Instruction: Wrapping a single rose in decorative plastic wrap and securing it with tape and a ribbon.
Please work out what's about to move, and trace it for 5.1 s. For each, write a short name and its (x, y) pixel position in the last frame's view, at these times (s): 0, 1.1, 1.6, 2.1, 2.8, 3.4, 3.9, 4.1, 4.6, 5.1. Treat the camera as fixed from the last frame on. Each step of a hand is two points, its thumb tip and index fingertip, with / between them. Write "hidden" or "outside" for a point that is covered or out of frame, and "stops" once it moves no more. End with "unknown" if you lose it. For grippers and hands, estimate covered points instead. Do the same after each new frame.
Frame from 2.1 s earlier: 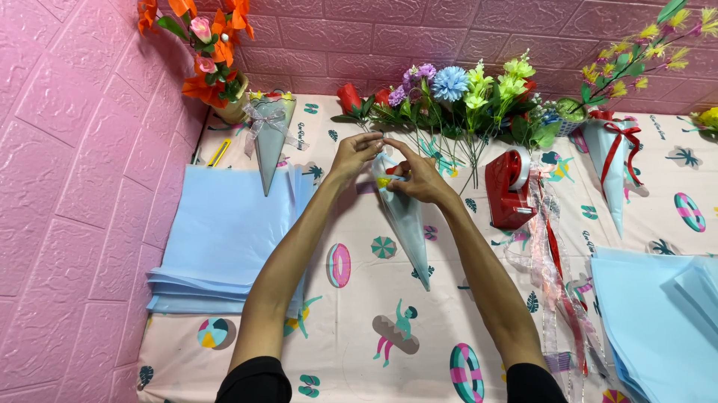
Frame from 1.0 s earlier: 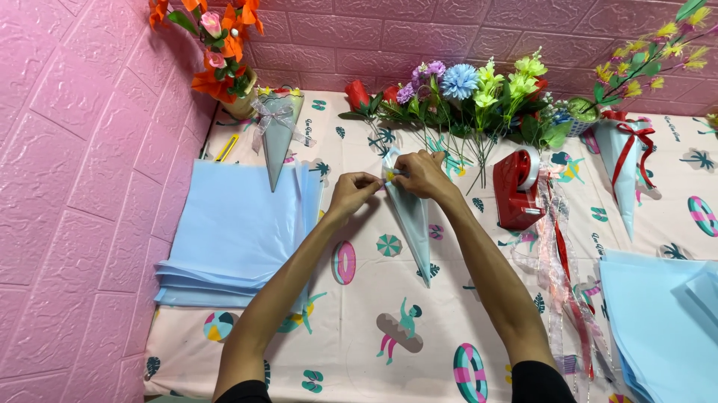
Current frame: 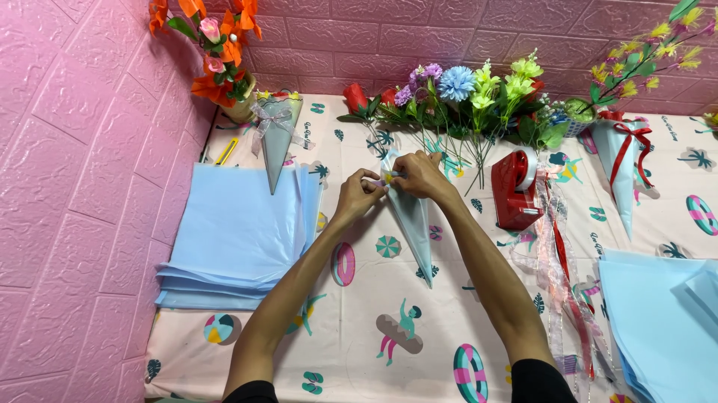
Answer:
left hand: (384, 191)/(379, 180) (388, 189)/(386, 179) (385, 185)/(384, 196) (401, 273)/(396, 267) (398, 278)/(396, 273) (398, 280)/(396, 276) (396, 284)/(397, 274) (395, 285)/(394, 274) (394, 286)/(395, 275) (399, 276)/(399, 269)
right hand: (394, 183)/(397, 177) (397, 186)/(399, 179) (401, 173)/(404, 167) (398, 168)/(400, 167) (390, 161)/(394, 163) (387, 162)/(392, 164) (398, 165)/(402, 164) (396, 171)/(397, 167) (404, 175)/(405, 173) (392, 168)/(394, 168)

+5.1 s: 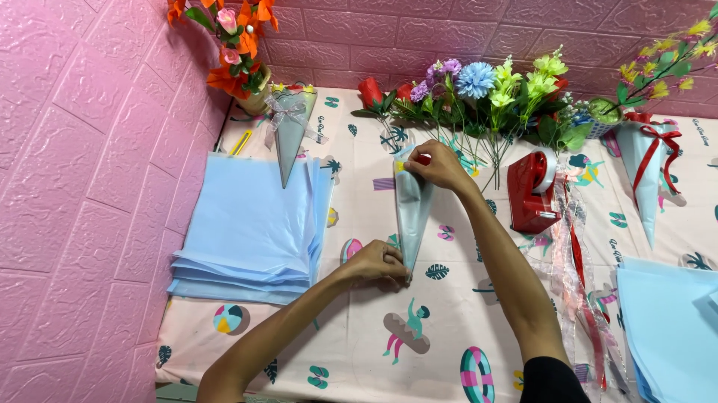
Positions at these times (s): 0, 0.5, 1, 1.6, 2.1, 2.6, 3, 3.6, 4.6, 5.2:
rose bouquet in pale blue cone wrap: (412, 209) (414, 207) (413, 206) (413, 208) (413, 210) (413, 199) (405, 178) (422, 184) (422, 190) (423, 191)
left hand: (409, 276)/(409, 268) (406, 276)/(405, 270) (406, 276)/(404, 268) (407, 279)/(403, 269) (405, 284)/(403, 273) (405, 270)/(408, 258) (407, 265)/(405, 253) (403, 270)/(403, 264) stops
right hand: (406, 165)/(408, 165) (433, 172)/(433, 170) (431, 154)/(434, 151) (405, 170)/(410, 166) (406, 169)/(407, 172) (426, 152)/(428, 143) (417, 246)/(406, 234) (419, 250)/(409, 243) (420, 254)/(409, 241) (419, 261)/(408, 247)

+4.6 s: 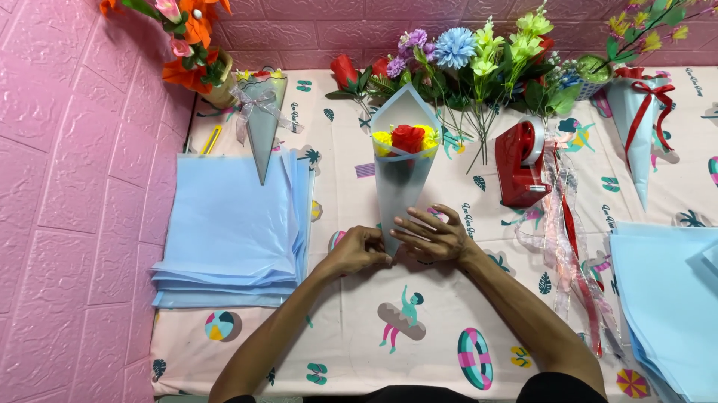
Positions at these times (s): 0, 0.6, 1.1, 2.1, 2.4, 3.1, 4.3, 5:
right hand: (404, 245)/(391, 234) (403, 253)/(390, 240) (407, 217)/(395, 201) (416, 159)/(421, 135) (410, 139)/(412, 139) (390, 143)/(385, 136) (443, 117)/(437, 118) (411, 145)/(406, 137)

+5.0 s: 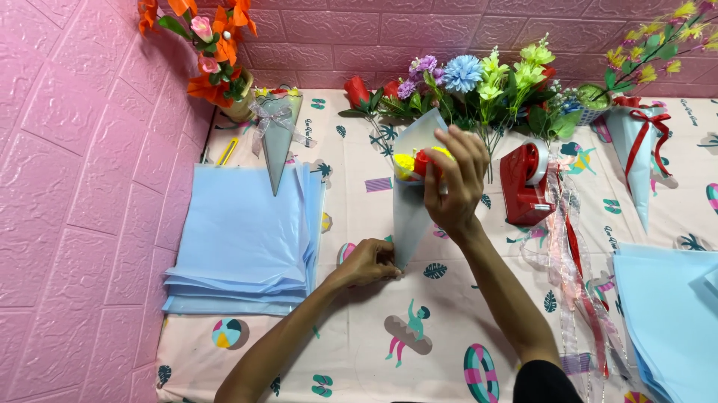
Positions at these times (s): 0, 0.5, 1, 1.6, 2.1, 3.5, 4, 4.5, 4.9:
rose bouquet in pale blue cone wrap: (413, 198) (411, 189) (413, 191) (408, 190) (399, 204) (400, 198) stops
left hand: (401, 276)/(397, 270) (399, 277)/(400, 268) (401, 284)/(400, 273) (402, 281)/(405, 269) (397, 277)/(399, 234) (410, 289)/(422, 249) (410, 301)/(427, 259) (411, 305)/(431, 264) (400, 275)/(404, 269)
right hand: (427, 161)/(423, 153) (405, 242)/(391, 230) (420, 224)/(407, 212) (425, 212)/(427, 183) (407, 224)/(409, 202) (394, 162)/(397, 161) (390, 157)/(392, 161) (385, 149)/(388, 147) (426, 145)/(429, 145)

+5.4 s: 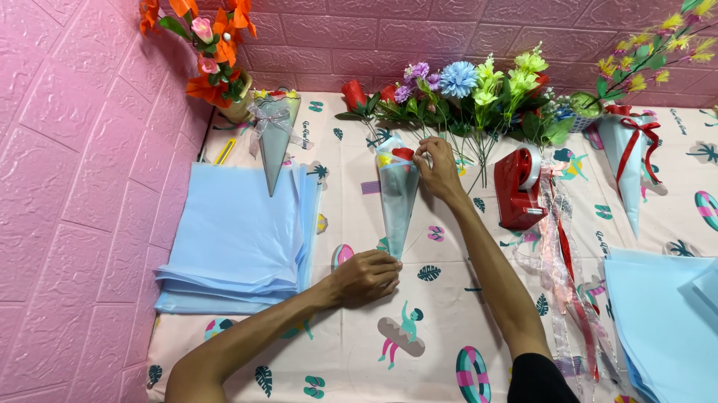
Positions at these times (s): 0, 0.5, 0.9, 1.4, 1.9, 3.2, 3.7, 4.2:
sheer pale pink ribbon: (549, 229) (549, 229) (549, 229) (558, 235) (562, 211) (407, 205) (404, 208) (404, 193)
left hand: (401, 280)/(398, 279) (404, 251)/(405, 252) (386, 224)/(388, 230) (383, 222)/(387, 230) (381, 222)/(386, 231) (326, 183)/(335, 190) (290, 177)/(298, 185) (288, 181)/(291, 185)
right hand: (414, 157)/(419, 156) (424, 179)/(424, 174) (543, 153)/(535, 169) (556, 211)/(571, 209) (582, 177)/(583, 179) (467, 206)/(460, 194) (505, 225)/(503, 236) (513, 194)/(510, 190)

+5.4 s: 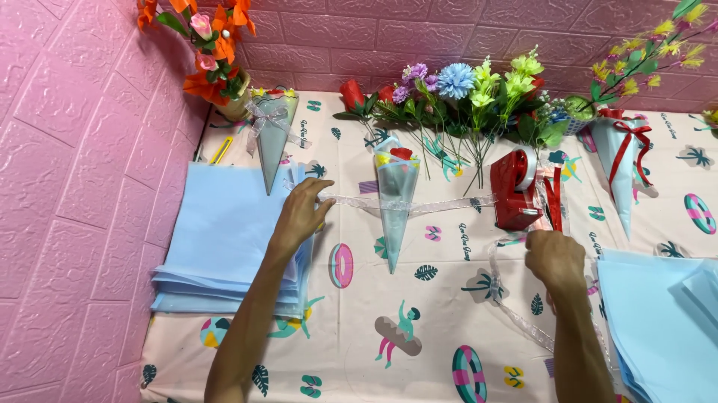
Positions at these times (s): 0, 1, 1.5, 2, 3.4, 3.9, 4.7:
rose bouquet in pale blue cone wrap: (396, 198) (396, 198) (396, 198) (392, 207) (395, 226) stops
sheer pale pink ribbon: (408, 209) (396, 206) (395, 210) (403, 216) (413, 185) (413, 176) (411, 208)
left hand: (331, 203)/(334, 184) (359, 198)/(364, 181) (370, 210)/(368, 210) (377, 217)/(373, 220) (382, 175)/(385, 190) (385, 158)/(392, 170) (405, 203)/(412, 206)
right hand: (532, 256)/(527, 250) (442, 203)/(439, 192) (416, 197)/(414, 195) (400, 179)/(403, 167) (443, 200)/(438, 204) (439, 175)/(441, 181) (423, 223)/(422, 225)

